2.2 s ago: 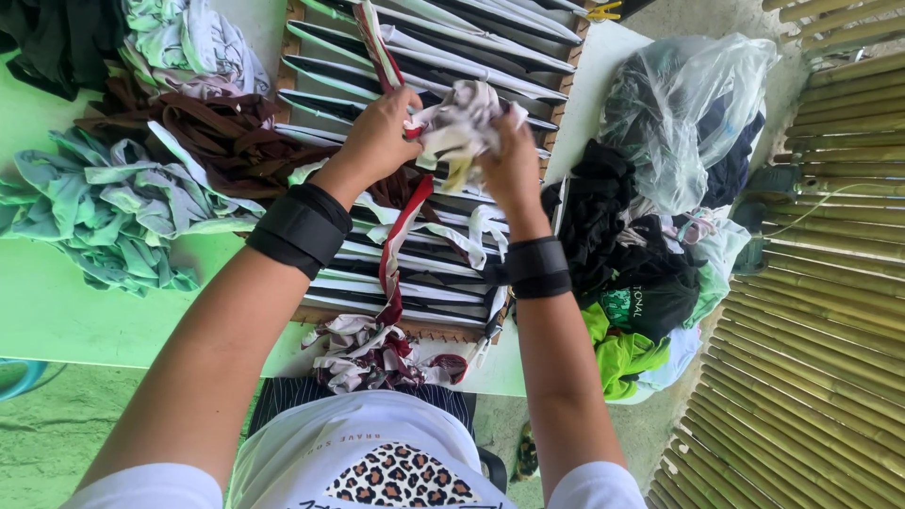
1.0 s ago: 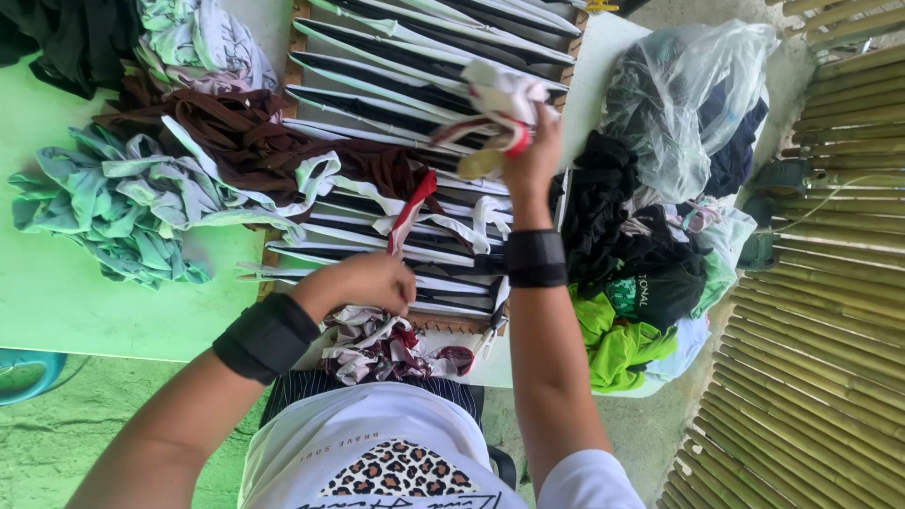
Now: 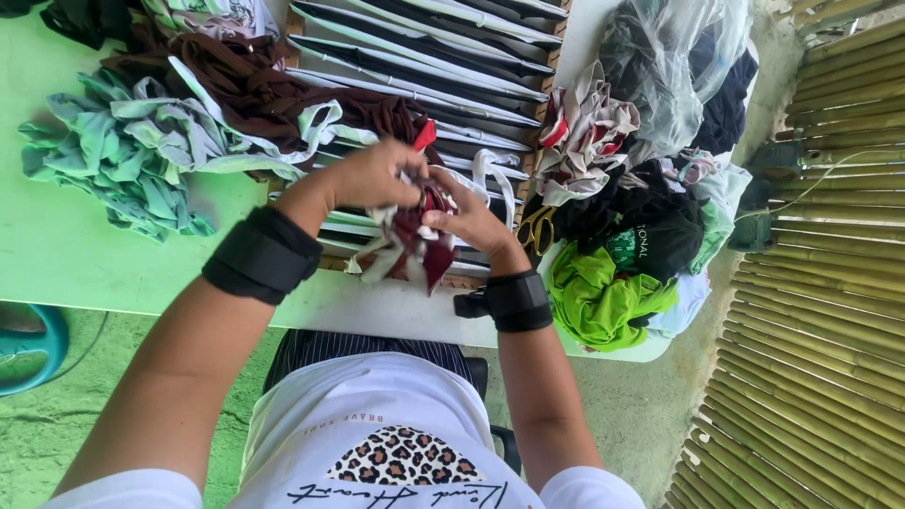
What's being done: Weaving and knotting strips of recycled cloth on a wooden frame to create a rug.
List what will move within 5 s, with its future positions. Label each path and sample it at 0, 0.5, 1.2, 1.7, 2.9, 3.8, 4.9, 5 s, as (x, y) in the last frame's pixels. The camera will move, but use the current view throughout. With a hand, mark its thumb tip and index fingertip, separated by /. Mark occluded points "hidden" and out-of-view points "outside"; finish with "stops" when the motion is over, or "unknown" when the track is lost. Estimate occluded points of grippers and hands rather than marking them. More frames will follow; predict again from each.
long maroon and white patterned cloth strip: (410, 229) (404, 180) (484, 119) (391, 240) (386, 200) (405, 207) (401, 213) (401, 218)
left hand: (415, 201)/(422, 188) (399, 143)/(403, 143) (374, 240)/(371, 252) (357, 186)/(376, 154) (369, 88)/(354, 59) (289, 81)/(287, 63) (386, 136)/(403, 109) (387, 136)/(397, 112)
right hand: (426, 215)/(416, 169) (424, 202)/(431, 169) (485, 132)/(485, 105) (453, 187)/(439, 182) (433, 147)/(422, 145) (562, 117)/(557, 113) (418, 143)/(422, 91) (433, 129)/(430, 99)

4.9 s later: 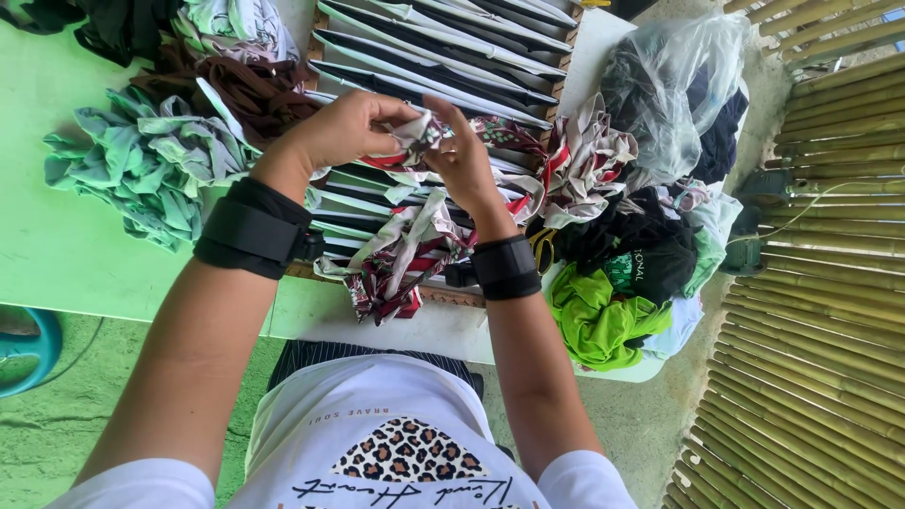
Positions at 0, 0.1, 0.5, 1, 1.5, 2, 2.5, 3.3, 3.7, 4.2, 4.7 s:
long maroon and white patterned cloth strip: (413, 219) (411, 224) (417, 219) (427, 214) (423, 206) (406, 199) (406, 199) (391, 207) (395, 177) (396, 191) (376, 164)
left hand: (401, 145)/(419, 120) (402, 145)/(413, 123) (355, 96)/(349, 78) (405, 126)/(397, 65) (265, 39)/(269, 50) (262, 68)/(240, 21) (296, 62)/(289, 52) (442, 181)/(442, 103) (211, 42)/(222, 57) (419, 156)/(401, 56) (142, 42)/(135, 30)
right hand: (430, 153)/(436, 104) (445, 141)/(444, 112) (554, 131)/(552, 131) (524, 140)/(514, 141) (522, 152)/(526, 143) (509, 152)/(513, 131) (512, 147)/(513, 131) (459, 159)/(461, 143) (586, 150)/(583, 137) (488, 149)/(489, 134) (608, 164)/(615, 148)

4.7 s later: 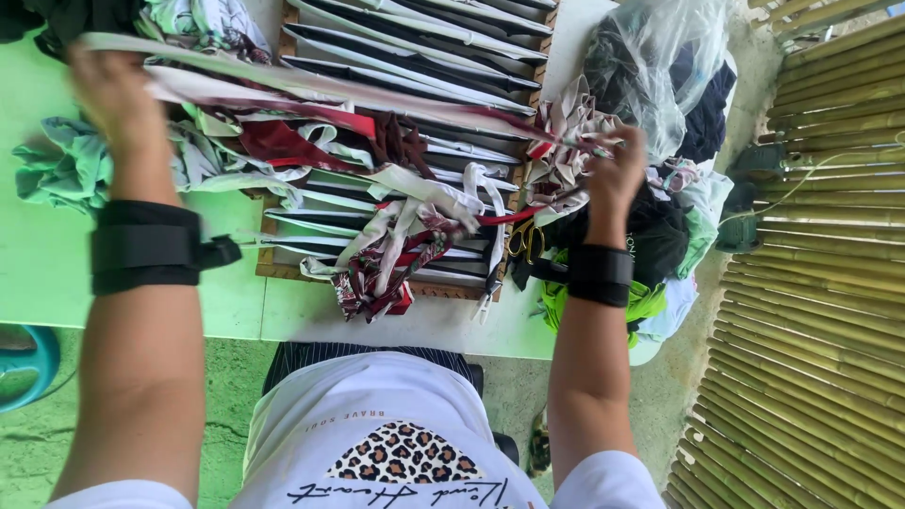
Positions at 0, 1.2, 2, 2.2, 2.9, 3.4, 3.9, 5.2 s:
long maroon and white patterned cloth strip: (361, 163) (344, 145) (335, 135) (326, 129) (329, 117) (311, 118) (316, 116) (296, 105)
left hand: (113, 49)/(106, 37) (75, 43)/(98, 50) (156, 25)/(162, 23) (80, 38)/(101, 45) (314, 57)/(321, 54) (146, 56)/(131, 27) (401, 225)/(406, 202) (382, 150)/(384, 138)
right hand: (598, 151)/(605, 134) (595, 128)/(588, 131) (548, 130)/(550, 118) (599, 121)/(590, 128) (498, 134)/(499, 125) (609, 110)/(589, 123) (580, 56)/(550, 95) (429, 240)/(422, 215)

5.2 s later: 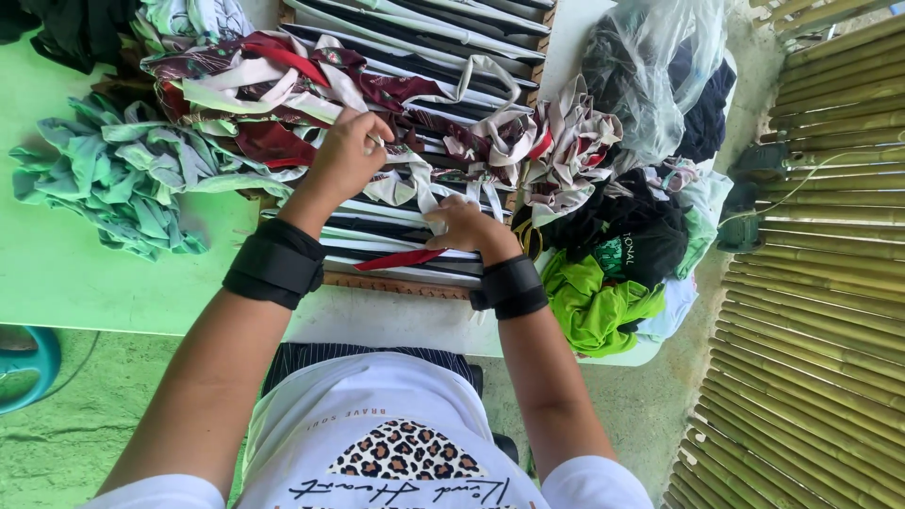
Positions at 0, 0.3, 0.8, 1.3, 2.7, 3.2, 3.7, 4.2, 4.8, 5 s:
long maroon and white patterned cloth strip: (297, 106) (297, 105) (310, 99) (318, 112) (294, 69) (274, 78) (264, 61) (230, 60) (235, 56) (236, 54)
plain white cloth strip: (417, 184) (417, 184) (417, 184) (417, 184) (417, 184) (417, 184) (417, 184) (417, 184) (409, 159) (410, 130)
left hand: (383, 150)/(385, 138) (436, 195)/(442, 134) (359, 143)/(354, 138) (299, 116)/(298, 96) (289, 69)/(262, 28) (235, 40)/(219, 7) (211, 17)/outside (150, 11)/outside (397, 178)/(390, 165) (402, 128)/(393, 123)
right hand: (431, 240)/(424, 215) (455, 170)/(458, 133) (552, 146)/(563, 118) (513, 172)/(525, 152) (437, 173)/(436, 163) (430, 196)/(432, 200) (511, 168)/(513, 178) (421, 154)/(422, 158) (446, 163)/(439, 165) (411, 192)/(415, 174)

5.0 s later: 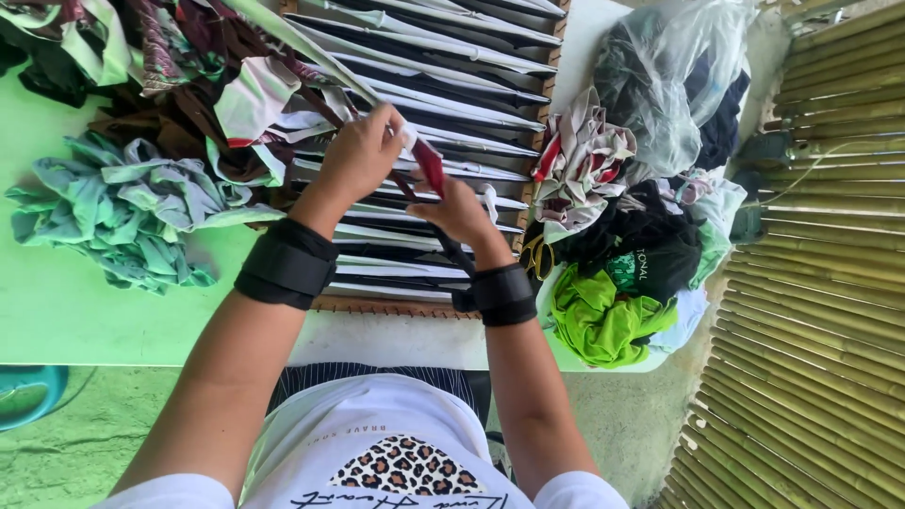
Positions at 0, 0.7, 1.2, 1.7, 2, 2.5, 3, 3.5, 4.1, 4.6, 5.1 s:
long maroon and white patterned cloth strip: (226, 68) (226, 66) (226, 79) (226, 78) (227, 78) (237, 73) (253, 63) (238, 54) (242, 57) (248, 64) (253, 75)
plain white cloth strip: (407, 139) (382, 154) (351, 191) (339, 185) (348, 197) (403, 175) (408, 203) (413, 178) (392, 194) (459, 195) (418, 208)
left hand: (400, 136)/(390, 131) (283, 165)/(269, 151) (423, 208)/(425, 208) (396, 154)/(413, 174) (406, 186)/(408, 175) (322, 156)/(308, 157) (428, 173)/(423, 166) (279, 137)/(273, 138) (360, 168)/(360, 160) (260, 153)/(257, 152) (392, 157)/(398, 164)
right hand: (411, 200)/(415, 182) (522, 158)/(516, 174) (441, 140)/(425, 132) (431, 182)/(424, 187) (443, 166)/(434, 170) (570, 148)/(564, 151) (457, 150)/(450, 150) (582, 150)/(578, 152) (490, 145)/(485, 145) (508, 154)/(503, 151) (444, 190)/(449, 169)

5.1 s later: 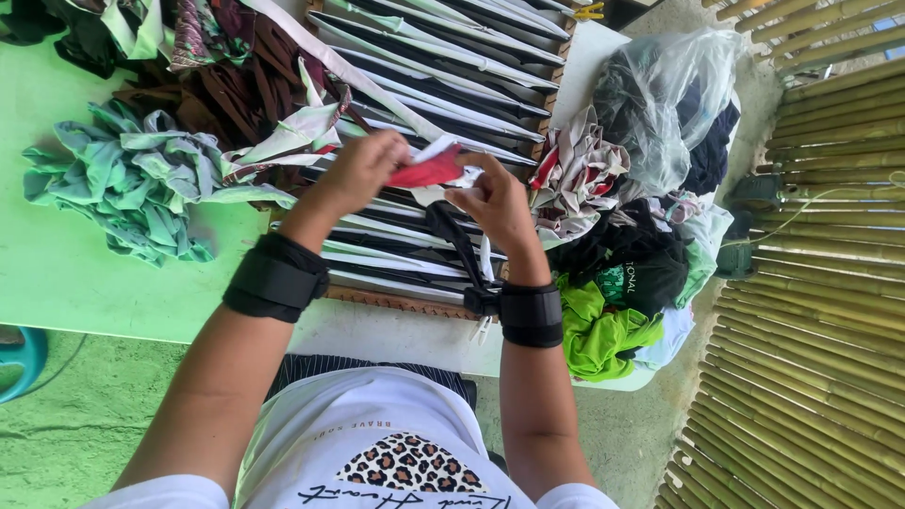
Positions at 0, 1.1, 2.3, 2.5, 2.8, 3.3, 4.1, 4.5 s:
plain white cloth strip: (450, 181) (438, 184) (459, 198) (464, 179) (471, 181) (472, 176) (456, 161) (456, 160)
left hand: (407, 155)/(411, 163) (375, 139)/(383, 136) (415, 175)/(417, 183) (402, 177)/(400, 179) (397, 187)/(394, 185) (418, 189)/(407, 194) (418, 189)/(418, 141) (425, 190)/(430, 160)
right hand: (453, 190)/(460, 171) (449, 181)/(447, 182) (446, 189)/(438, 160) (440, 196)/(439, 181) (434, 218)/(433, 198) (432, 202)/(439, 196) (444, 178)/(434, 176) (445, 176)/(442, 181)

